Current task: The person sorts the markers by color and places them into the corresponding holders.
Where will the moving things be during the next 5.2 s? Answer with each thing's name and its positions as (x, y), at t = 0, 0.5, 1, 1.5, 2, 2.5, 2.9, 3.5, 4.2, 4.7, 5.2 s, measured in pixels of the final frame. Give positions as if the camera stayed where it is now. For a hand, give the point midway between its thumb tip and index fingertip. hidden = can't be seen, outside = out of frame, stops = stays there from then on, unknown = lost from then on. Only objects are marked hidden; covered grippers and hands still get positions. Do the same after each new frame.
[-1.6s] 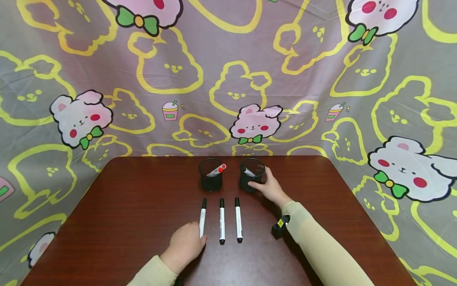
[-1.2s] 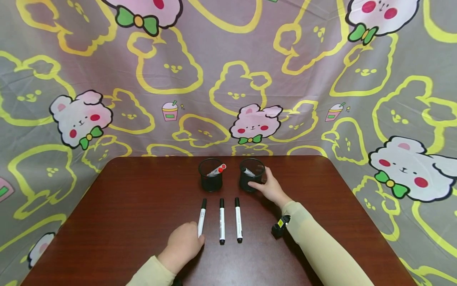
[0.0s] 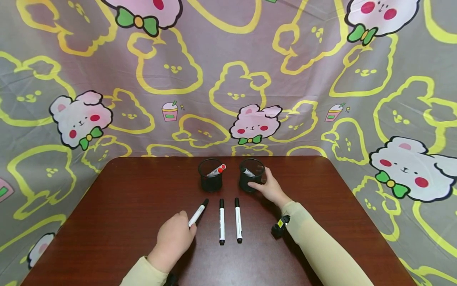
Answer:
white marker with black cap: (197, 214) (196, 211) (196, 209) (196, 205) (199, 193) (206, 185) (217, 175) (228, 169) (238, 169) (242, 169) (244, 168)
left hand: (189, 226) (186, 222) (187, 215) (188, 207) (189, 195) (197, 186) (208, 178) (220, 171) (231, 170) (236, 170) (239, 169)

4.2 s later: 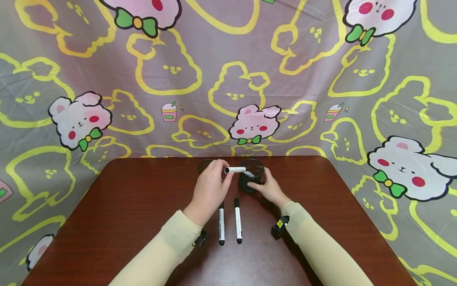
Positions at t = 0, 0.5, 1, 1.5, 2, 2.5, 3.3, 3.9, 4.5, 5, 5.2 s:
white marker with black cap: (238, 169) (242, 169) (244, 169) (245, 170) (244, 171) (245, 172) (247, 172) (249, 172) stops
left hand: (230, 171) (236, 170) (239, 169) (240, 170) (240, 171) (240, 171) (244, 169) (245, 170) (248, 171) stops

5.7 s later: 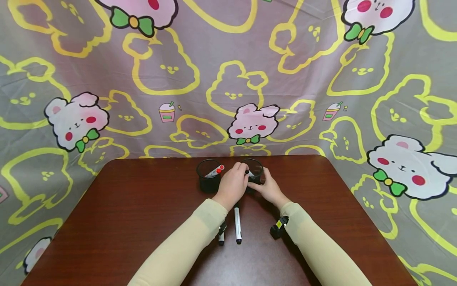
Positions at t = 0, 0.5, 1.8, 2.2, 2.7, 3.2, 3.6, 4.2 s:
left hand: (248, 173) (246, 175) (222, 190) (221, 196) (221, 207) (219, 216) (220, 225) (221, 229)

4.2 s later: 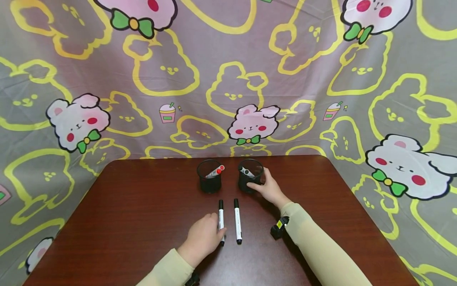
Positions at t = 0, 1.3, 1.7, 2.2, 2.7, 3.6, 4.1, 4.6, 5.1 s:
white marker with black cap: (221, 222) (221, 221) (221, 222) (221, 222) (219, 220) (214, 214) (212, 210) stops
left hand: (221, 229) (222, 234) (222, 235) (222, 239) (219, 238) (207, 224) (204, 216) (204, 210) (206, 206)

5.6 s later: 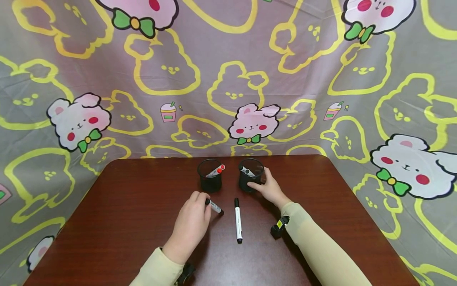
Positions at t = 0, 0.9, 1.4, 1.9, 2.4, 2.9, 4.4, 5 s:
white marker with black cap: (214, 207) (213, 206) (214, 201) (215, 188) (223, 176) (235, 171) (251, 170) (252, 170)
left hand: (208, 203) (209, 203) (208, 196) (207, 184) (215, 174) (229, 169) (250, 168) (252, 169)

